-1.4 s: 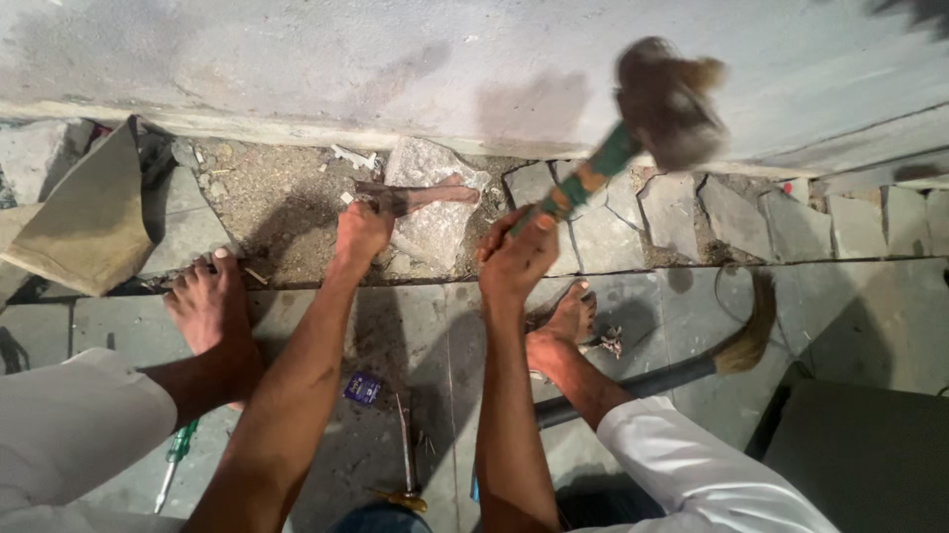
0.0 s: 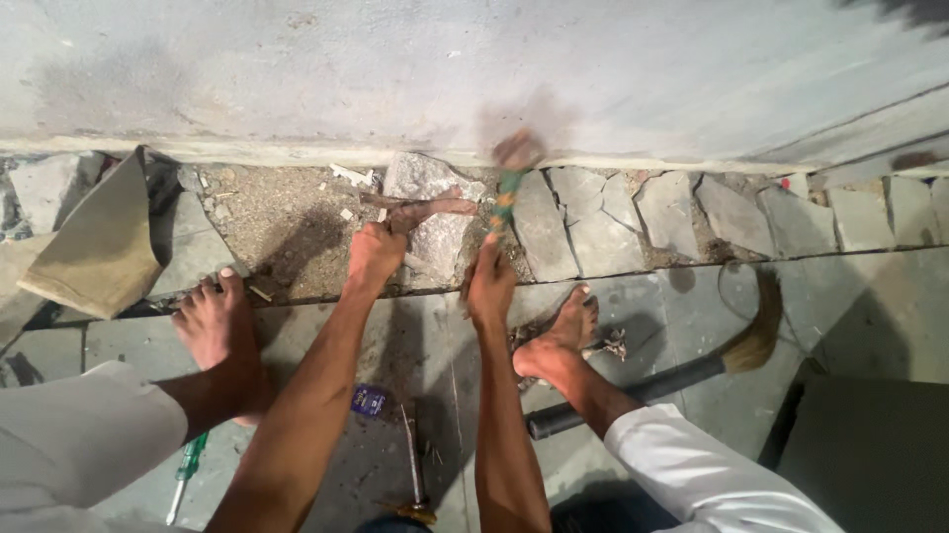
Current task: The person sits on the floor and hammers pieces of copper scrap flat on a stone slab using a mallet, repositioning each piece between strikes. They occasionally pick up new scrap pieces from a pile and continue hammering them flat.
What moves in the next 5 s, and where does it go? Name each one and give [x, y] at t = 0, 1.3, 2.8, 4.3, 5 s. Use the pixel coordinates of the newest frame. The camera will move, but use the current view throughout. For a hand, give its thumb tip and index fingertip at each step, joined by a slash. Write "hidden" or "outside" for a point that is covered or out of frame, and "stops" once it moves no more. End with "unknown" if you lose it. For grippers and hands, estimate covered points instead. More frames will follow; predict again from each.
mallet with green and orange handle: [509, 187] [472, 234] [803, 294] [464, 269] [427, 383]
copper scrap strips: [421, 210] [414, 212] [423, 216] [425, 218] [494, 188]
left hand: [401, 217]/[391, 240] [394, 232]/[386, 248] [401, 217]/[393, 243] [411, 232]/[400, 249] [419, 175]/[427, 178]
right hand: [495, 230]/[474, 264] [455, 240]/[450, 246] [612, 283]/[566, 260] [437, 286]/[445, 315] [414, 300]/[413, 309]

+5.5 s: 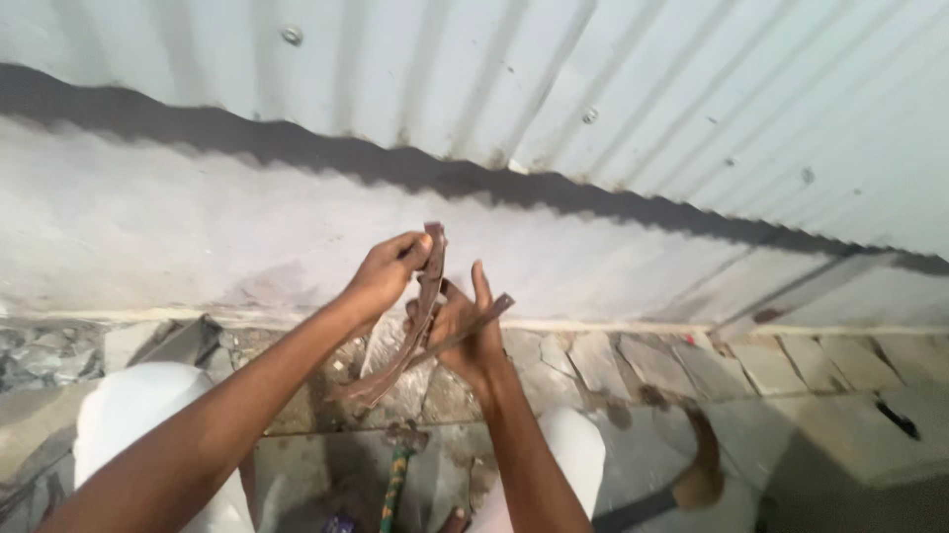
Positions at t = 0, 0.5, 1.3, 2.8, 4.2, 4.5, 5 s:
copper scrap strips: [420, 329] [423, 405] [418, 426] [435, 441] [420, 440] [426, 441] [430, 437]
left hand: [425, 245]/[440, 260] [432, 405]/[406, 382] [427, 479]/[398, 447] outside/[389, 504] [395, 528]/[384, 505] [399, 529]/[384, 509] [388, 532]/[384, 504]
right hand: [484, 273]/[418, 283] [436, 373]/[413, 386] [492, 380]/[428, 359] [471, 379]/[426, 410] [463, 379]/[415, 413] [478, 383]/[427, 415] [469, 382]/[425, 409]

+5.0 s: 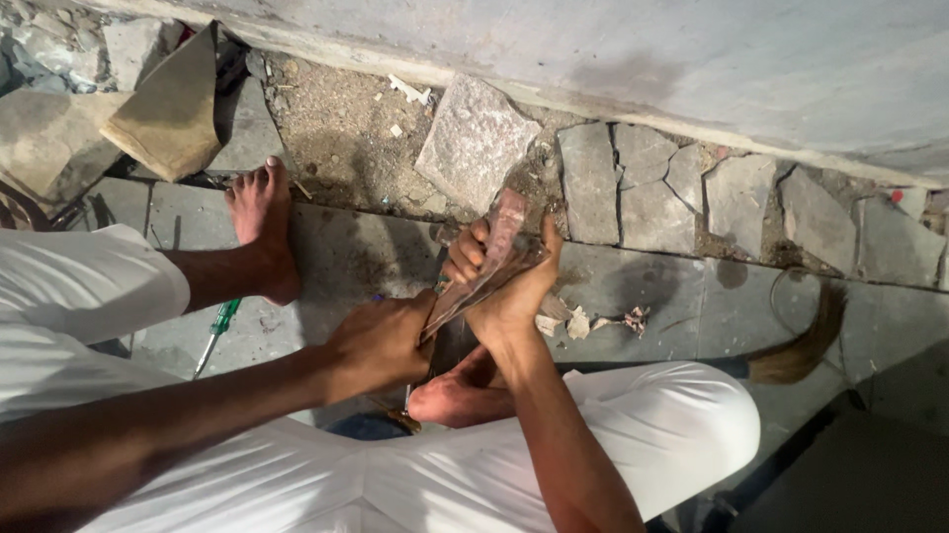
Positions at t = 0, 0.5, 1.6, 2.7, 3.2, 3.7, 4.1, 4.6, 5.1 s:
mallet with green and orange handle: [443, 255] [443, 255] [443, 255] [443, 255] [443, 255] [443, 255] [443, 255] [443, 255] [450, 282]
copper scrap strips: [486, 266] [500, 276] [487, 319] [489, 340] [439, 300] [456, 250] [469, 226] [489, 202] [482, 162]
left hand: [423, 343]/[424, 312] [433, 355]/[427, 327] [456, 346]/[420, 407] [439, 377]/[413, 418] [427, 312]/[417, 357] [423, 310]/[415, 281] [424, 269]/[428, 237] [460, 220]/[458, 220] [475, 167]/[461, 177]
right hand: [555, 216]/[485, 238] [537, 221]/[506, 256] [559, 236]/[510, 282] [501, 259]/[489, 314] [504, 219]/[464, 252] [516, 198]/[483, 217] [535, 215]/[496, 215] [509, 250]/[506, 246] [424, 301]/[454, 307]

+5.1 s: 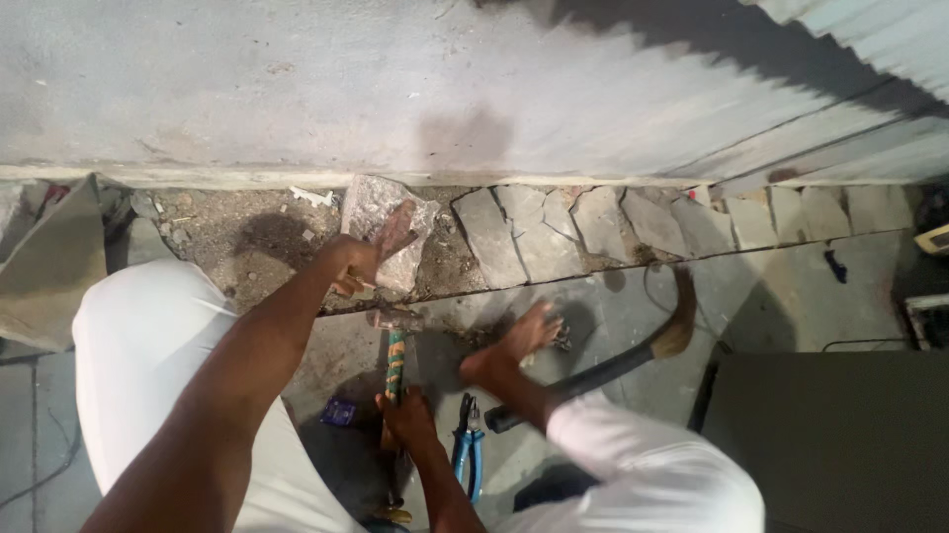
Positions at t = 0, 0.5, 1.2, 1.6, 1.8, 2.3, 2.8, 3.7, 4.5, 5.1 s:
mallet with green and orange handle: [394, 360] [383, 357] [411, 324] [461, 205] [407, 242] [507, 170] [419, 199] [474, 146] [598, 143] [412, 202]
copper scrap strips: [390, 241] [374, 223] [365, 219] [372, 222] [374, 231] [379, 222] [372, 230] [377, 232] [379, 234] [379, 240]
left hand: [386, 247]/[373, 260] [360, 244]/[356, 249] [359, 238]/[336, 248] [361, 246]/[344, 263] [362, 246]/[338, 257] [358, 248]/[340, 271] [355, 245]/[327, 246] [342, 257]/[332, 275] [350, 250]/[342, 266] [356, 250]/[349, 262]
right hand: [372, 387]/[401, 383] [347, 387]/[378, 390] [397, 349]/[397, 367] [438, 277]/[425, 278] [403, 257]/[397, 281] [461, 233]/[449, 234] [418, 237]/[421, 261] [456, 208]/[446, 220] [527, 200]/[508, 203] [413, 238]/[408, 263]

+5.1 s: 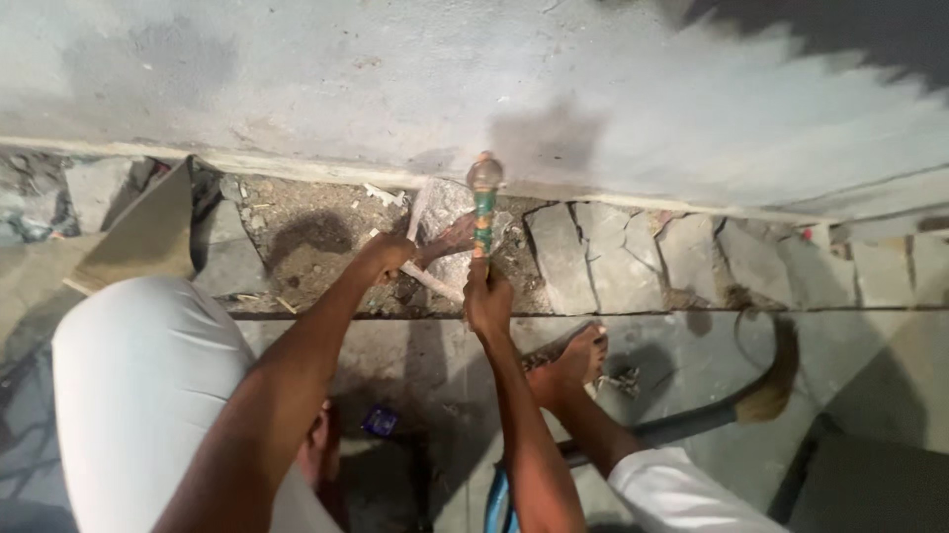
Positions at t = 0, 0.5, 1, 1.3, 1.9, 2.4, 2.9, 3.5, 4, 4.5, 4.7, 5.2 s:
mallet with green and orange handle: [483, 212] [568, 233] [765, 181] [526, 262] [827, 287] [495, 239] [463, 268] [749, 308] [522, 221] [461, 266] [485, 255] [557, 297]
copper scrap strips: [443, 244] [448, 242] [455, 239] [456, 239] [457, 241] [448, 245] [448, 243] [453, 242] [449, 246] [444, 246] [449, 255] [468, 247]
left hand: [420, 252]/[411, 263] [411, 251]/[407, 265] [410, 257]/[401, 267] [412, 248]/[399, 266] [410, 250]/[393, 261] [415, 247]/[395, 252] [412, 257]/[395, 262] [407, 258]/[386, 268] [406, 254]/[389, 262] [417, 250]/[408, 259] [420, 248]/[407, 259] [410, 228]/[400, 228]
right hand: [478, 249]/[469, 273] [527, 255]/[514, 262] [672, 235]/[632, 227] [499, 279]/[489, 278] [631, 282]/[590, 264] [488, 275]/[477, 300] [458, 300]/[450, 324] [575, 292]/[542, 278] [509, 263]/[491, 288] [460, 289]/[455, 317] [474, 286]/[461, 314] [492, 277]/[474, 290]

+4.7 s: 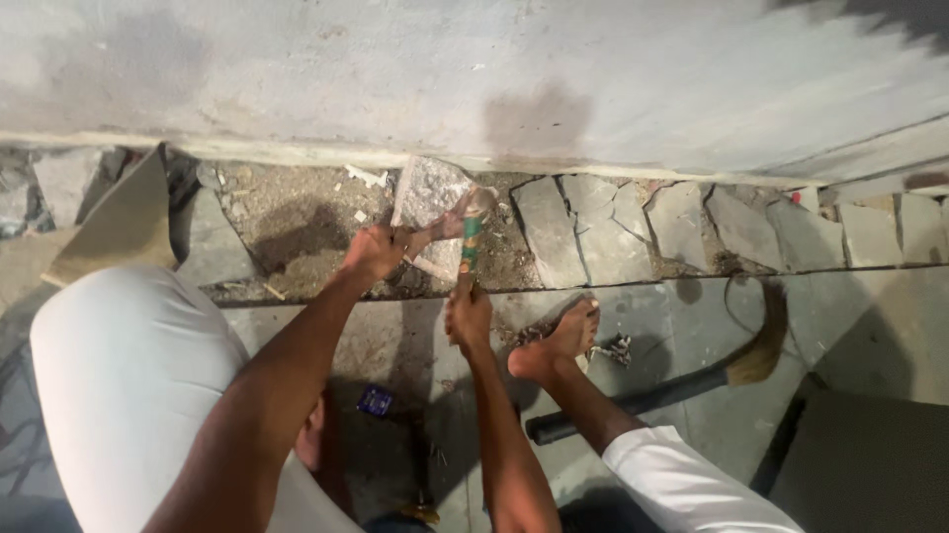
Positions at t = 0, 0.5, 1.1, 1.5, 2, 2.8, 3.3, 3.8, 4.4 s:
mallet with green and orange handle: [473, 232] [545, 270] [601, 196] [636, 222] [617, 229] [604, 282] [504, 226] [475, 250] [585, 127]
copper scrap strips: [433, 232] [450, 220] [480, 295] [482, 291] [465, 234] [459, 227] stops
left hand: [408, 229]/[396, 241] [397, 209]/[387, 210] [463, 283]/[442, 243] [440, 293]/[442, 277] [420, 228]/[413, 194] [372, 184]/[360, 182] [446, 143]/[434, 129] [378, 105]/[376, 100] [376, 128]/[367, 122]
right hand: [464, 264]/[452, 293] [480, 254]/[462, 267] [571, 242]/[539, 267] [592, 285]/[551, 287] [577, 276]/[543, 288] [535, 291]/[508, 277] [496, 245]/[478, 273] [477, 252]/[459, 237] [542, 203]/[516, 220]

